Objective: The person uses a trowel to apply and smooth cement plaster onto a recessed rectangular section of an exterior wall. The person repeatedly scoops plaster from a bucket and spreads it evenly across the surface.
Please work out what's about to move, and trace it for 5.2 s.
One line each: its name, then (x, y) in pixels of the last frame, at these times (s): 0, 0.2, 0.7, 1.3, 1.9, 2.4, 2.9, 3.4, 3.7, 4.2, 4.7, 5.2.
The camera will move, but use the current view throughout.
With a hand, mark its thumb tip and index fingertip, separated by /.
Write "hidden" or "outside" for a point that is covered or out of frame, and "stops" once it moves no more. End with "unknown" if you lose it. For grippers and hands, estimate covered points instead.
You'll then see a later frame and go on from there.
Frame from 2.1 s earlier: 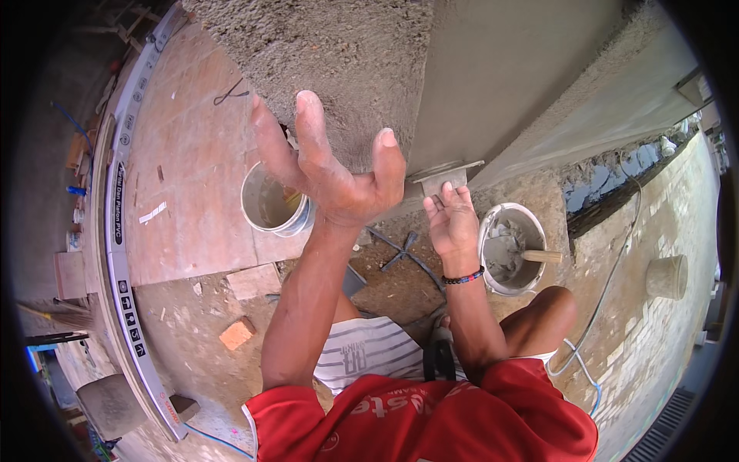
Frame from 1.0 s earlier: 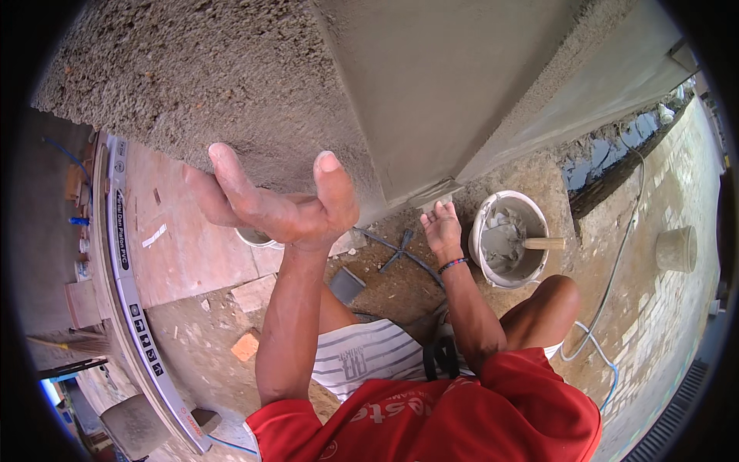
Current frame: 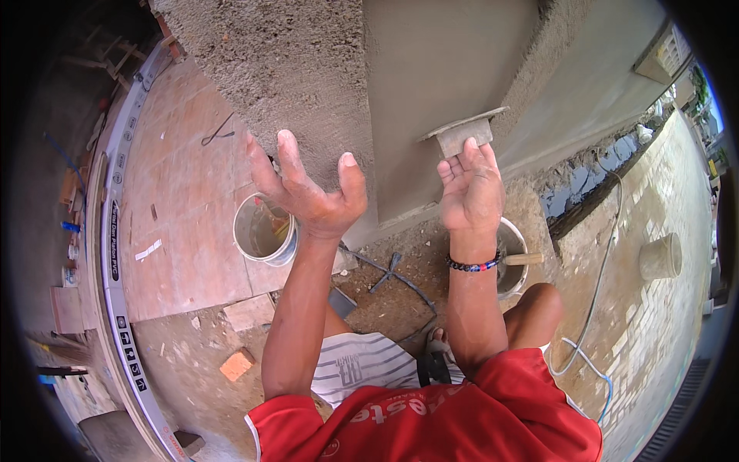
cement-covered rectangular plastering trowel: (464, 129) (480, 86) (517, 178) (505, 90) (484, 55) (502, 67) (500, 46) (436, 185) (484, 138) (508, 28) (435, 188) (442, 228)
left hand: (345, 158)/(277, 133) (347, 157)/(280, 130) (342, 163)/(278, 137) (334, 163)/(271, 141) (328, 166)/(259, 149) (330, 164)/(264, 144) (327, 166)/(256, 149) (326, 168)/(252, 149) (328, 167)/(262, 146) (332, 164)/(262, 144) stops
right hand: (471, 139)/(470, 136) (496, 97)/(488, 93) (523, 193)/(518, 162) (496, 128)/(530, 106) (487, 94)/(508, 72) (508, 109)/(532, 82) (514, 90)/(534, 53) (442, 209)/(450, 192) (485, 172)/(504, 150) (519, 71)/(542, 30) (444, 215)/(446, 193) (451, 235)/(444, 225)

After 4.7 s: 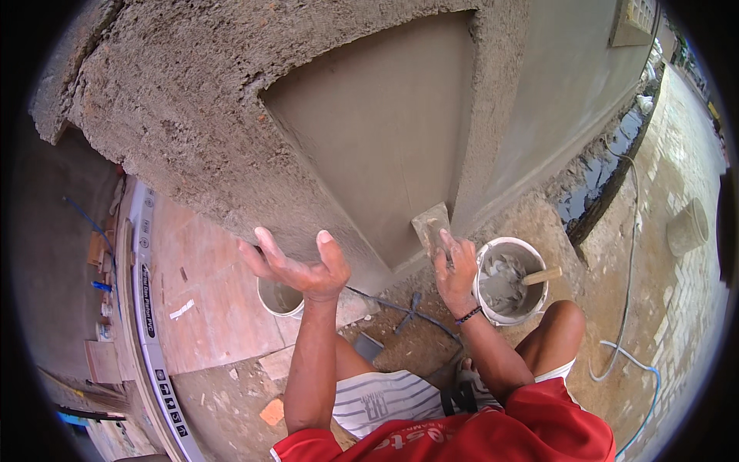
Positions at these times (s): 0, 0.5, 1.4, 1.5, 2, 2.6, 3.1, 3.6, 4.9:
cement-covered rectangular plastering trowel: (433, 229) (454, 261) (434, 253) (440, 253) (441, 249) (445, 224) (492, 161) (448, 252) (476, 95)
left hand: (321, 235)/(254, 231) (322, 234)/(253, 228) (305, 232)/(237, 233) (313, 232)/(247, 230) (321, 230)/(251, 226) (331, 234)/(265, 222) (329, 231)/(262, 220) (330, 232)/(263, 221) (328, 227)/(267, 215)
right hand: (446, 253)/(443, 232) (464, 266)/(456, 259) (445, 259)/(440, 255) (452, 260)/(445, 255) (442, 263)/(443, 254) (444, 236)/(454, 243) (485, 176)/(492, 174) (449, 263)/(454, 264) (473, 105)/(487, 105)

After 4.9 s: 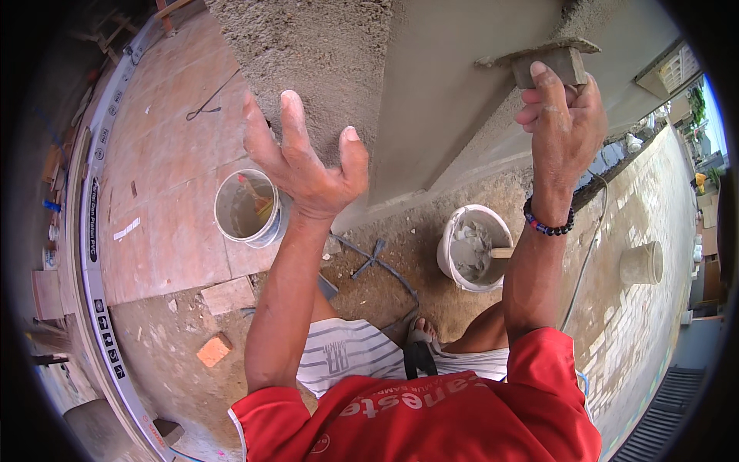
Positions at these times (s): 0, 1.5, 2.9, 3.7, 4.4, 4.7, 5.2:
cement-covered rectangular plastering trowel: (543, 60) (439, 173) (395, 217) (451, 184) (388, 206) (409, 180) (496, 68)
left hand: (345, 132)/(286, 93) (348, 136)/(288, 96) (349, 138)/(286, 95) (348, 135)/(288, 91) (348, 139)/(279, 98) (353, 133)/(297, 90) (355, 131)/(303, 87)
right hand: (539, 66)/(545, 73) (437, 183)/(441, 183) (389, 228)/(390, 222) (434, 203)/(437, 200) (384, 218)/(391, 215) (399, 189)/(410, 188) (482, 87)/(490, 99)

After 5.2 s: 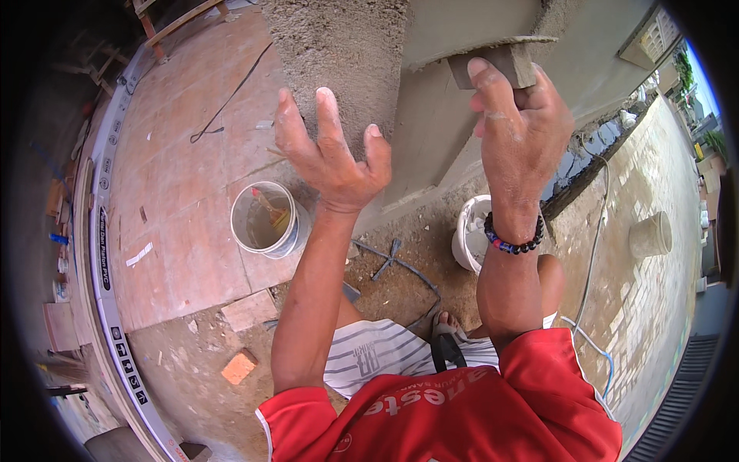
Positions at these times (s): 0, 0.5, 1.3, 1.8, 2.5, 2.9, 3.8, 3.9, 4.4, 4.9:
cement-covered rectangular plastering trowel: (490, 58) (428, 223) (437, 172) (544, 49) (401, 220) (404, 216) (429, 74) (444, 44) (454, 181) (403, 214)
left hand: (370, 129)/(322, 90) (358, 135)/(301, 97) (365, 134)/(311, 96) (364, 133)/(310, 95) (357, 137)/(294, 101) (365, 137)/(304, 98) (362, 133)/(311, 94) (363, 132)/(313, 94) (357, 134)/(303, 97) (354, 138)/(285, 103)
right hand: (480, 76)/(488, 87) (425, 226)/(425, 222) (431, 180)/(438, 180) (536, 70)/(535, 68) (399, 233)/(401, 231) (398, 228)/(404, 223) (430, 95)/(455, 112) (444, 65)/(471, 88) (446, 192)/(456, 191) (398, 222)/(406, 222)

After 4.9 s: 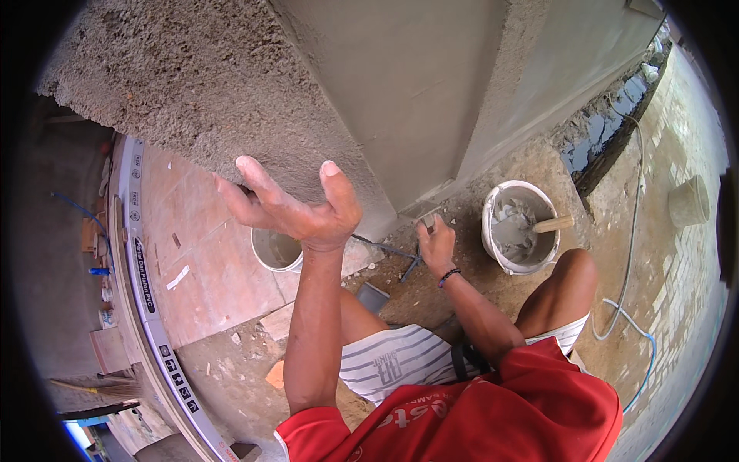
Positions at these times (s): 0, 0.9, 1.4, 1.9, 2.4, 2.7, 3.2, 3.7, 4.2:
cement-covered rectangular plastering trowel: (424, 213) (409, 100) (511, 135) (437, 207) (436, 192) (452, 151) (539, 81) (458, 201) (452, 189)
left hand: (327, 167)/(235, 161) (337, 158)/(263, 139) (336, 157)/(260, 138) (326, 165)/(239, 158) (331, 161)/(250, 150) (332, 161)/(253, 148) (329, 161)/(247, 149) (325, 165)/(237, 160) (326, 166)/(236, 163)
right hand: (419, 222)/(428, 220) (407, 124)/(431, 139) (511, 158)/(510, 149) (434, 220)/(439, 215) (431, 204)/(440, 198) (447, 159)/(458, 167) (536, 110)/(534, 96) (455, 213)/(455, 209) (453, 199)/(454, 198)

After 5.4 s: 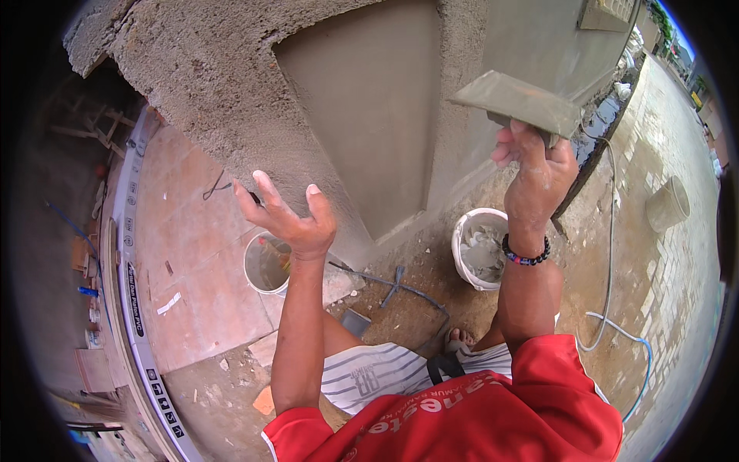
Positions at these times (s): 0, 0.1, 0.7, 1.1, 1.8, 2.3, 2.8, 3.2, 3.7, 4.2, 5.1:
cement-covered rectangular plastering trowel: (516, 106) (481, 171) (422, 221) (424, 219) (462, 108) (435, 225) (429, 210) (442, 124) (467, 166) (416, 231) (419, 75)
left hand: (311, 190)/(255, 172) (318, 204)/(259, 183) (321, 176)/(269, 157) (325, 180)/(281, 155) (321, 177)/(289, 151) (321, 180)/(289, 154) (323, 182)/(292, 158) (325, 179)/(297, 154) (321, 180)/(293, 155) (324, 180)/(294, 156) (328, 178)/(307, 154)
right hand: (519, 121)/(517, 114) (482, 187)/(481, 182) (422, 231)/(426, 228) (422, 228)/(427, 228) (457, 120)/(464, 123) (434, 233)/(434, 230) (426, 216)/(432, 219) (438, 131)/(454, 143) (472, 182)/(472, 171) (416, 241)/(419, 239) (420, 80)/(434, 94)

